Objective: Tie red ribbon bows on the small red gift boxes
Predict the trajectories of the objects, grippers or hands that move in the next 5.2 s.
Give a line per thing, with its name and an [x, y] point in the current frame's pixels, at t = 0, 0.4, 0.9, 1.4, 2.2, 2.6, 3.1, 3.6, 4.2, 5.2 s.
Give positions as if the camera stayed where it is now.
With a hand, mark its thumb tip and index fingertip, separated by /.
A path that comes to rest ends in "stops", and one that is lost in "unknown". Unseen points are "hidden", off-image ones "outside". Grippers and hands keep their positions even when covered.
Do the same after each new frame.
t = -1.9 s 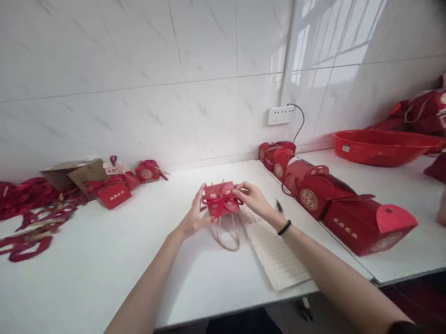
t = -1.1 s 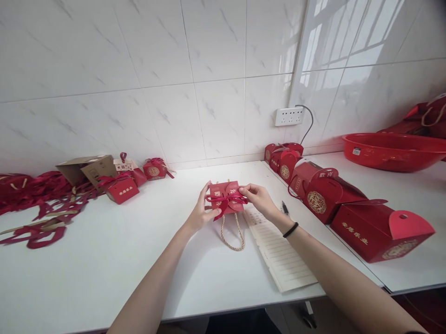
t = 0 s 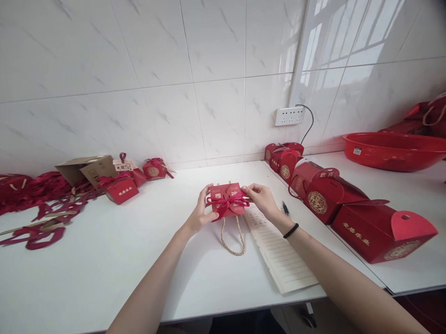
small red gift box with rope handles: [226, 201] [221, 203] [221, 203] [220, 203] [221, 203] [219, 201] [223, 205] [230, 224] [219, 219] [225, 224]
red satin ribbon: [228, 201] [224, 204] [225, 205] [225, 203] [236, 194] [236, 199] [225, 198] [227, 205] [221, 201] [225, 208]
left hand: [220, 212]/[213, 184] [225, 204]/[210, 190] [224, 203]/[210, 191] [223, 203]/[210, 191] [218, 204]/[210, 190] [212, 203]/[209, 188] [207, 194]/[214, 188] [192, 195]/[197, 199] [171, 194]/[171, 196] [213, 207]/[208, 209]
right hand: [241, 185]/[245, 194] [236, 189]/[240, 198] [236, 189]/[241, 198] [236, 190]/[240, 198] [272, 173]/[271, 178] [274, 165]/[264, 182] [232, 200]/[243, 205] [238, 196]/[244, 198] [252, 187]/[257, 187] [235, 204]/[242, 210]

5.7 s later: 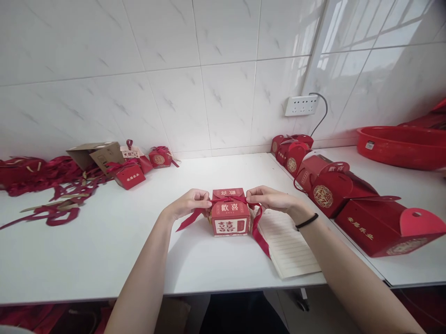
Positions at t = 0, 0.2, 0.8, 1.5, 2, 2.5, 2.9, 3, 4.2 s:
left hand: [213, 205]/[200, 205] [211, 189]/[204, 207] [214, 201]/[203, 208] [212, 203]/[203, 208] [212, 205]/[204, 208] [217, 199]/[214, 204] [217, 201]/[212, 206] [217, 201]/[211, 206] [214, 201]/[207, 205]
right hand: [244, 199]/[251, 206] [244, 198]/[250, 205] [244, 197]/[256, 203] [247, 201]/[254, 205] [247, 196]/[260, 203] [241, 193]/[233, 195] [256, 171]/[255, 191] [253, 171]/[258, 195] [248, 190]/[253, 204]

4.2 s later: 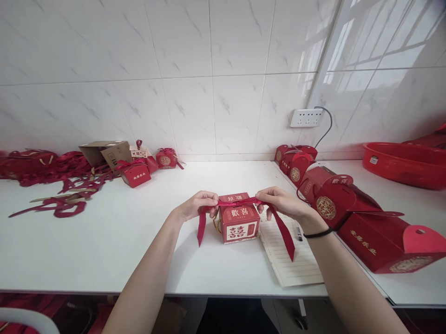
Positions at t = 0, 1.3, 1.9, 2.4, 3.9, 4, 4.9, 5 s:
left hand: [219, 205]/[212, 208] [220, 198]/[217, 199] [241, 191]/[240, 194] [237, 191]/[232, 191] [232, 193]/[237, 192] [232, 193]/[237, 193] [222, 202]/[223, 210] [225, 203]/[225, 210]
right hand: [253, 196]/[257, 210] [240, 198]/[236, 194] [237, 199]/[235, 203] [236, 201]/[244, 195] [241, 202]/[239, 203] [239, 203]/[238, 203] [250, 191]/[257, 202] [247, 192]/[264, 210]

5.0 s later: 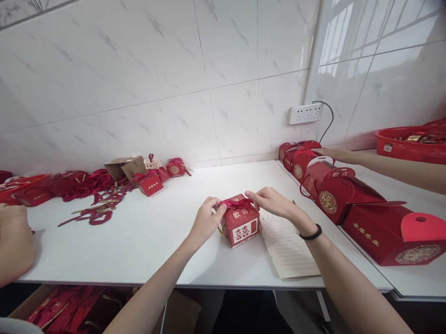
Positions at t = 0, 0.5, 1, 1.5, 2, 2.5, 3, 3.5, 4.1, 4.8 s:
small red gift box with rope handles: [240, 222] [240, 222] [241, 222] [239, 222] [239, 222] [236, 226] [239, 230] stops
red satin ribbon: [233, 203] [231, 205] [232, 204] [233, 206] [234, 208] [235, 209] [231, 207] [235, 206] [239, 207] [247, 211]
left hand: [225, 203]/[225, 210] [226, 211]/[227, 216] [228, 206]/[226, 214] [226, 207]/[223, 217] [225, 209]/[227, 215] [224, 209]/[228, 214] [228, 211]/[226, 215] [237, 213]/[240, 214] [238, 214]/[241, 217] [238, 215]/[240, 218]
right hand: [243, 192]/[261, 208] [237, 199]/[255, 210] [241, 201]/[252, 207] [247, 205]/[257, 208] [251, 210]/[260, 209] [256, 199]/[265, 204] [233, 207]/[237, 210] [238, 205]/[240, 208] [236, 200]/[239, 204] [251, 190]/[262, 214]

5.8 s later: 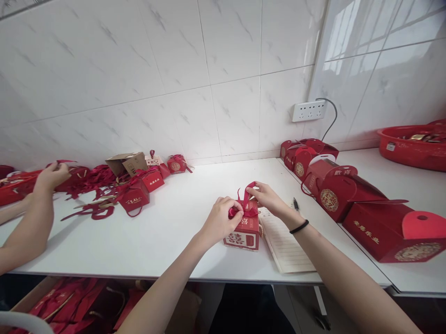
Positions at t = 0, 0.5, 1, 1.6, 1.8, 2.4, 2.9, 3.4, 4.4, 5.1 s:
red satin ribbon: [246, 205] [246, 205] [242, 208] [240, 207] [240, 208] [240, 208] [240, 210] [242, 208] [236, 208] [234, 214]
left hand: [240, 212]/[242, 215] [236, 205]/[233, 200] [233, 204]/[228, 215] [233, 204]/[225, 215] [232, 205]/[223, 216] [232, 207]/[224, 216] [232, 208]/[226, 216] [226, 203]/[224, 211] [233, 195]/[230, 201] [232, 203]/[233, 203]
right hand: [245, 189]/[247, 192] [254, 179]/[262, 189] [254, 207]/[269, 221] [249, 213]/[262, 216] [250, 212]/[261, 216] [252, 214]/[263, 216] [255, 216]/[267, 215] [251, 193]/[260, 207] [240, 195]/[243, 193] [241, 203]/[247, 206]

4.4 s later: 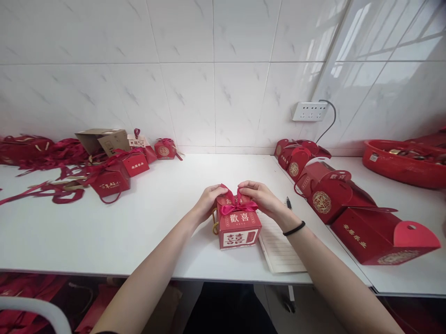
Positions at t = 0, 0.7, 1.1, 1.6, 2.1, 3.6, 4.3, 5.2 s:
small red gift box with rope handles: [238, 223] [237, 221] [235, 233] [234, 243] [240, 244] [245, 246] stops
red satin ribbon: [238, 205] [235, 212] [235, 212] [235, 212] [235, 212] [245, 238] [243, 238] [249, 244]
left hand: [229, 190]/[225, 195] [226, 198]/[227, 198] [217, 213]/[217, 214] [244, 321]/[251, 322] [223, 239]/[222, 225] [246, 229]/[245, 229] stops
right hand: [238, 190]/[239, 188] [237, 198]/[242, 202] [245, 181]/[243, 183] [256, 247]/[256, 212] [248, 256]/[254, 212] [263, 254]/[266, 215] [270, 264]/[263, 264] [253, 295]/[253, 301]

